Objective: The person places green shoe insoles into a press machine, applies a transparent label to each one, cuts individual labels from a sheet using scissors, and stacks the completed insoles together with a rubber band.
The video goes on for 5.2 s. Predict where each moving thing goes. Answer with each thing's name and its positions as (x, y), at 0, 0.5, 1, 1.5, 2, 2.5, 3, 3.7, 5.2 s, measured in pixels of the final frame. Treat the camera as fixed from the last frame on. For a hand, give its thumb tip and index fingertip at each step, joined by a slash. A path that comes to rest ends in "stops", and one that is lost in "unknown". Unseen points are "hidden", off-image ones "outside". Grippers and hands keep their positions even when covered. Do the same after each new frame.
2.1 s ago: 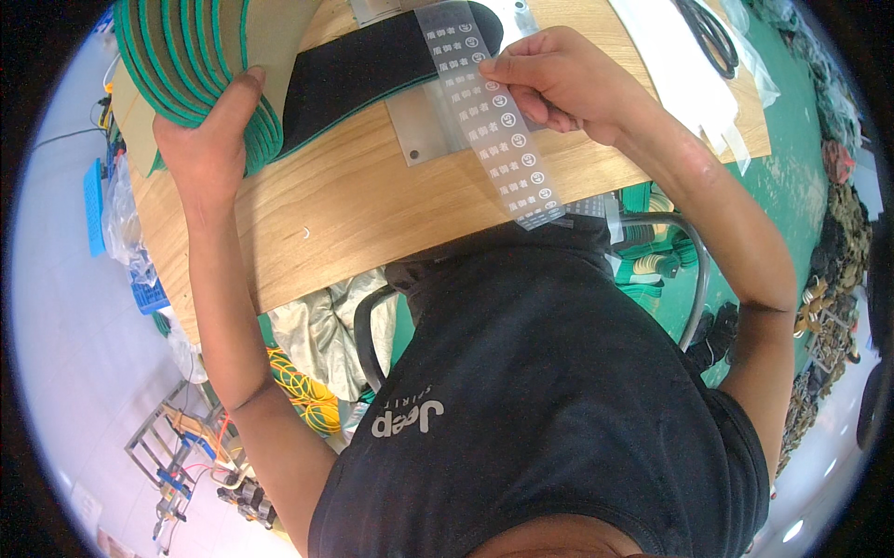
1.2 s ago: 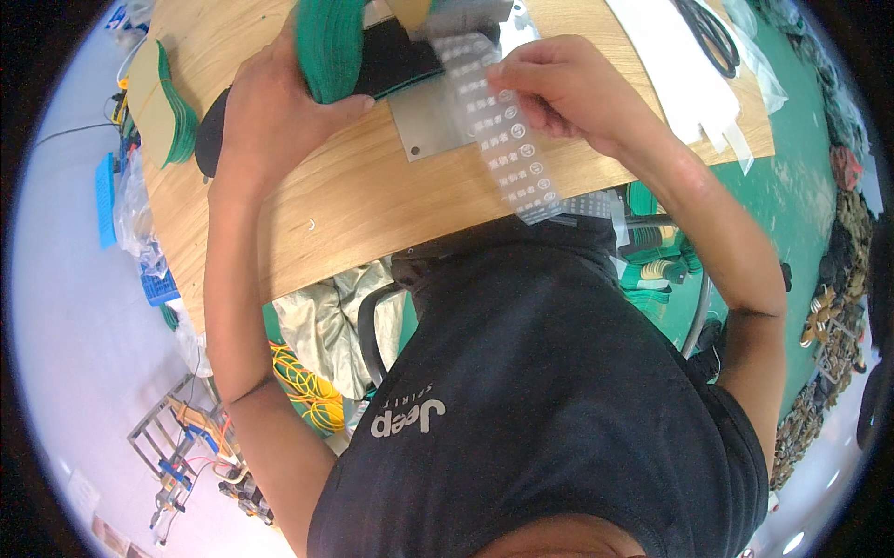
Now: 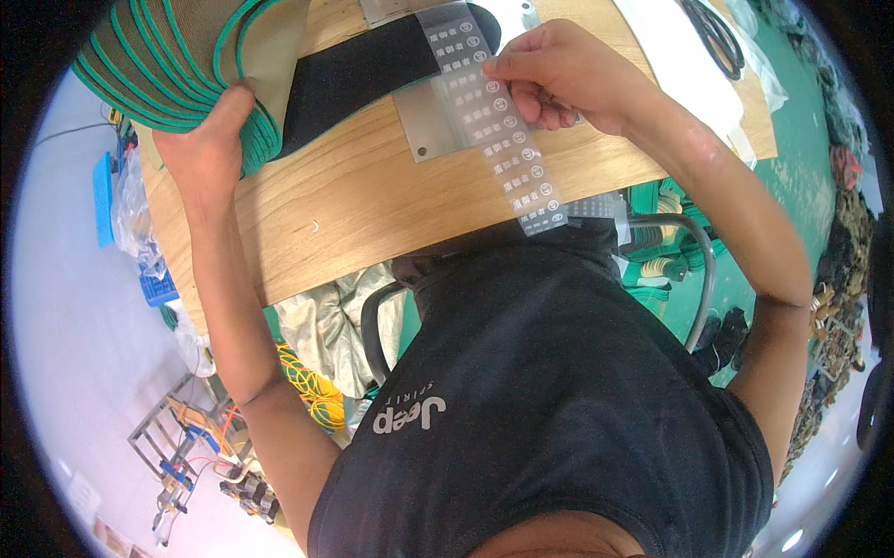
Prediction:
green and black insole stack: (258, 91) (266, 89) (268, 89) (274, 79) (262, 91) (289, 103) (307, 177) (674, 41) outside
green and black insole stack: (147, 146) (147, 146) (147, 146) (147, 146) (147, 146) (147, 146) (147, 146) (147, 146) (200, 185)
transparent printed label strip: (492, 121) (495, 119) (498, 119) (503, 126) (547, 113) (628, 66) stops
left hand: (245, 79)/(218, 60) (244, 77)/(218, 57) (250, 73)/(223, 56) (256, 76)/(233, 59) (261, 97)/(235, 83) (272, 148)/(249, 97) (281, 248)/(229, 167) (123, 134)/(111, 144) (100, 255)/(128, 152)
right hand: (491, 63)/(507, 93) (490, 59)/(510, 92) (494, 60)/(509, 91) (490, 59)/(510, 93) (564, 34)/(554, 55) unknown

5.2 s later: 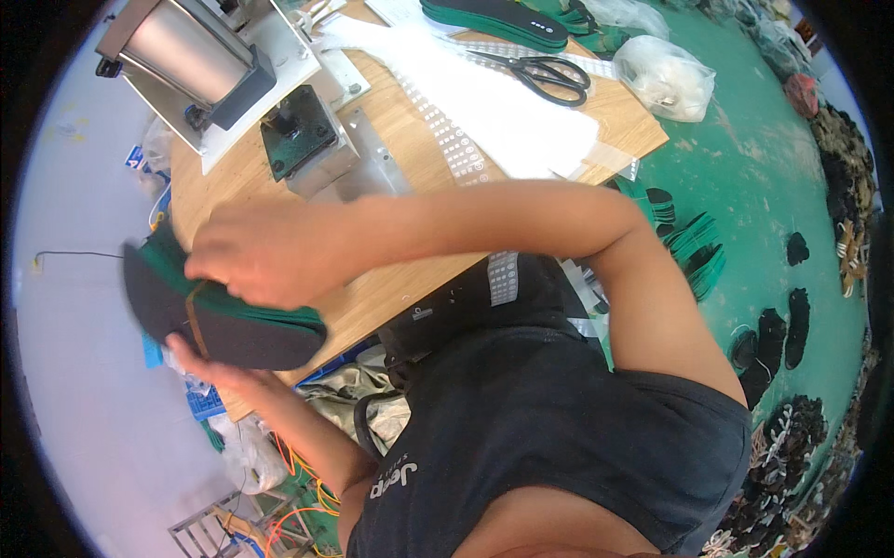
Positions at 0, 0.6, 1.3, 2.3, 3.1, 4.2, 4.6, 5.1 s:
green and black insole stack: (223, 318) (294, 289) (318, 308) (401, 353) (446, 342) (321, 268) (326, 271) (323, 258)
orange rubber band: (196, 318) (301, 341) hidden (315, 293) (356, 320) (406, 168) (415, 177) (428, 172)
left hand: (168, 343)/(180, 295) (241, 302)/(248, 271) (307, 341)/(267, 279) (370, 368)/(337, 283) (418, 360)/(420, 311) (291, 321)/(252, 278) (293, 315)/(255, 277) (292, 322)/(254, 295)
right hand: (240, 290)/(213, 270) (374, 360)/(370, 357) (364, 319)/(325, 286) (303, 213)/(237, 274) (315, 240)/(230, 171) (389, 244)/(349, 197) (382, 239)/(348, 182) (396, 239)/(361, 189)

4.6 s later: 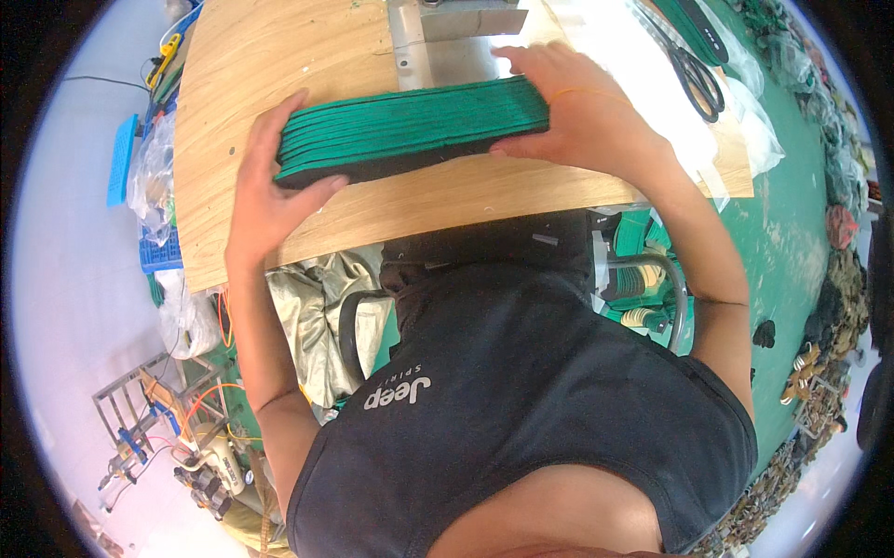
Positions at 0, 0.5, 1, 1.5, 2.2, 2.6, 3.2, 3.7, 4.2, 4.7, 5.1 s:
green and black insole stack: (412, 131) (411, 114) (408, 114) (417, 117) (421, 131) (413, 115) (422, 114) (421, 117) (412, 121) (389, 90) (385, 82)
orange rubber band: (587, 92) (591, 95) (594, 91) hidden hidden hidden (614, 122) (614, 123) (614, 124) (603, 101) (592, 81)
left hand: (335, 169)/(308, 102) (330, 177)/(291, 126) (310, 184)/(274, 124) (321, 181)/(277, 132) (300, 173)/(267, 129) (249, 141)/(244, 108) (329, 202)/(284, 115) (336, 199)/(292, 110) (325, 208)/(272, 109) (315, 160)/(264, 74) (312, 147)/(263, 65)
right hand: (502, 129)/(504, 49) (507, 137)/(505, 64) (500, 129)/(511, 66) (519, 132)/(515, 60) (537, 135)/(538, 67) (544, 117)/(548, 55) (537, 140)/(548, 71) (539, 140)/(546, 73) (545, 142)/(550, 67) (518, 88)/(518, 35) (511, 74)/(511, 26)

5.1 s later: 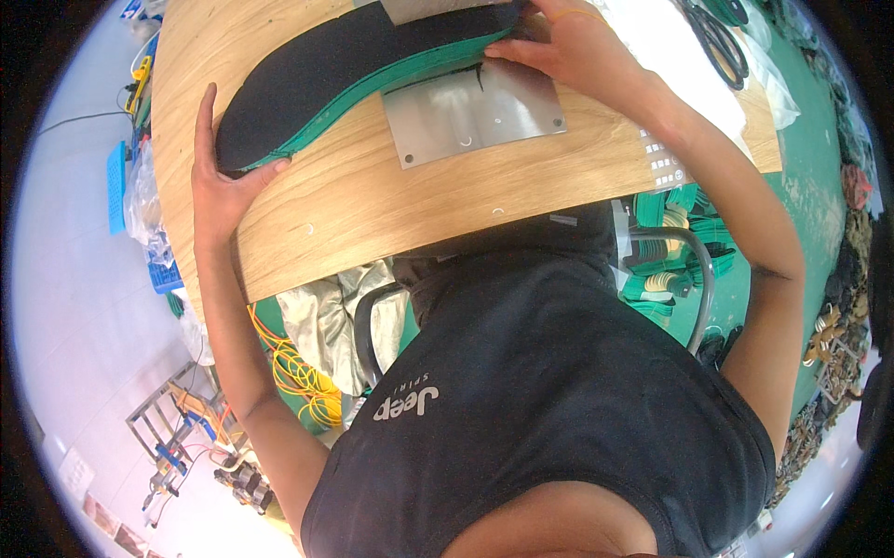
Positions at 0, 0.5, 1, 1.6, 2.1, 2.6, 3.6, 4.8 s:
transparent printed label strip: (662, 160) (662, 160) (668, 153) (470, 206) (431, 137) (429, 140) (495, 115) (494, 110)
orange rubber band: (604, 48) (586, 23) (660, 59) hidden hidden hidden hidden hidden
left hand: (291, 160)/(219, 84) (291, 166)/(212, 90) (195, 186)/(190, 155) (446, 152)/(462, 143) (306, 52)/(309, 30) (362, 88)/(366, 54) (370, 93)/(354, 9) (368, 84)/(346, 12)
right hand: (505, 46)/outside (519, 51)/outside (605, 48)/(607, 23) (534, 280)/(540, 203) (423, 90)/(431, 118) (429, 97)/(431, 134) (495, 48)/(480, 70) (488, 38)/(476, 62)

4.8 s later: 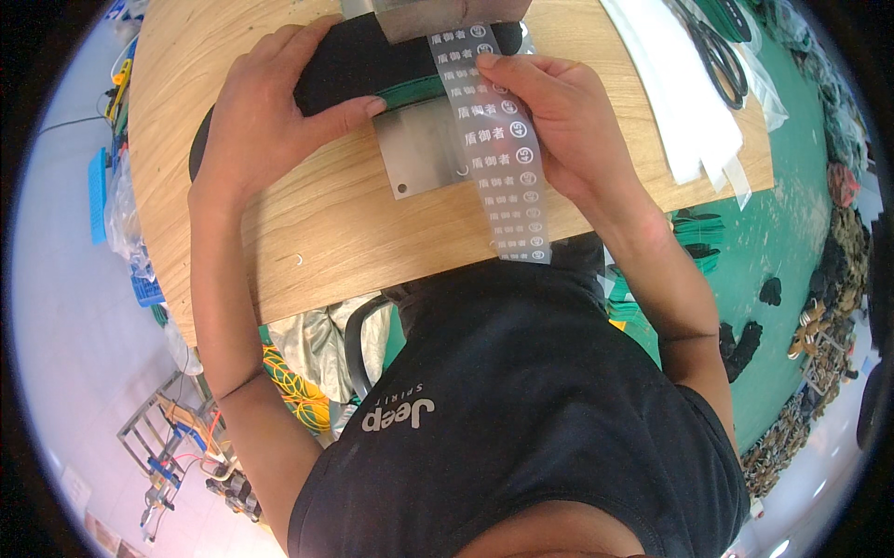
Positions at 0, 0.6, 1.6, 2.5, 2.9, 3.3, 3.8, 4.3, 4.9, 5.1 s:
green and black insole stack: (352, 73) (352, 74) (340, 82) (340, 75) (330, 85) (335, 85) (338, 81) (338, 80) (341, 82) (341, 87)
transparent printed label strip: (494, 139) (495, 145) (534, 120) (536, 131) (498, 132) (491, 141) (497, 135) (496, 140) stops
left hand: (356, 102)/(333, 21) (366, 99)/(348, 13) (277, 86)/(282, 72) (281, 43)/(285, 27) (251, 32)/(265, 50) (274, 37)/(279, 67) (292, 38)/(290, 65) (303, 43)/(294, 63) stops
right hand: (490, 58)/(476, 84) (492, 57)/(481, 82) (547, 49)/(533, 67) (558, 56)/(541, 66) (511, 61)/(501, 92) (500, 70)/(495, 104) stops

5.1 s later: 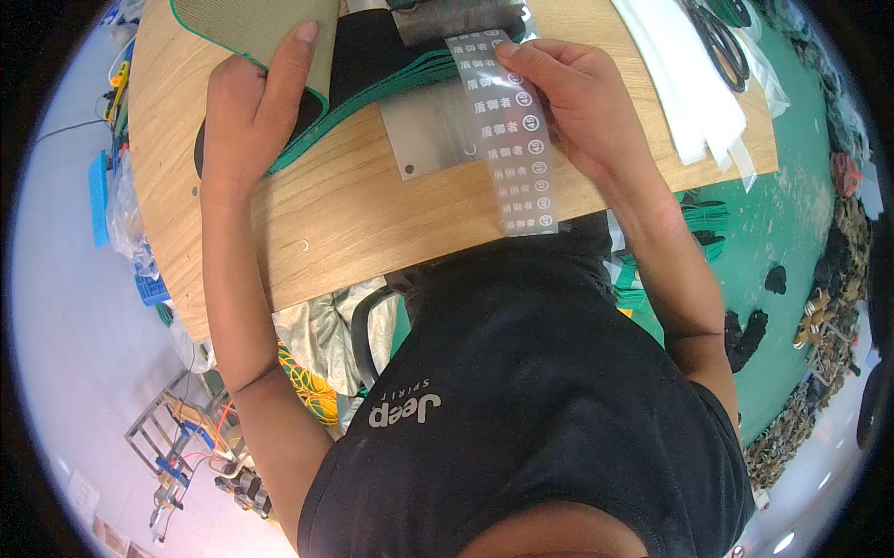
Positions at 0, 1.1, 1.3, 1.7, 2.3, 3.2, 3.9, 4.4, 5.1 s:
green and black insole stack: (344, 73) (320, 78) (337, 69) (332, 72) (334, 70) (323, 72) (328, 73) (350, 56) (325, 69)
transparent printed label strip: (508, 123) (523, 114) (512, 118) (499, 120) (502, 119) (528, 117) (506, 123) (507, 130) (519, 118)
left hand: (305, 29)/(294, 53) (262, 51)/(268, 35) (308, 32)/(295, 39) (301, 34)/(295, 43) (314, 33)/(304, 49) (296, 56)/(287, 44) (276, 55)/(274, 53) (379, 81)/(336, 49) (283, 59)/(274, 51)
right hand: (507, 47)/(498, 79) (545, 45)/(526, 57) (536, 48)/(517, 63) (501, 58)/(493, 81) (502, 48)/(495, 76) (524, 42)/(510, 65) (497, 57)/(492, 82) (501, 59)/(494, 83) (524, 38)/(506, 62)

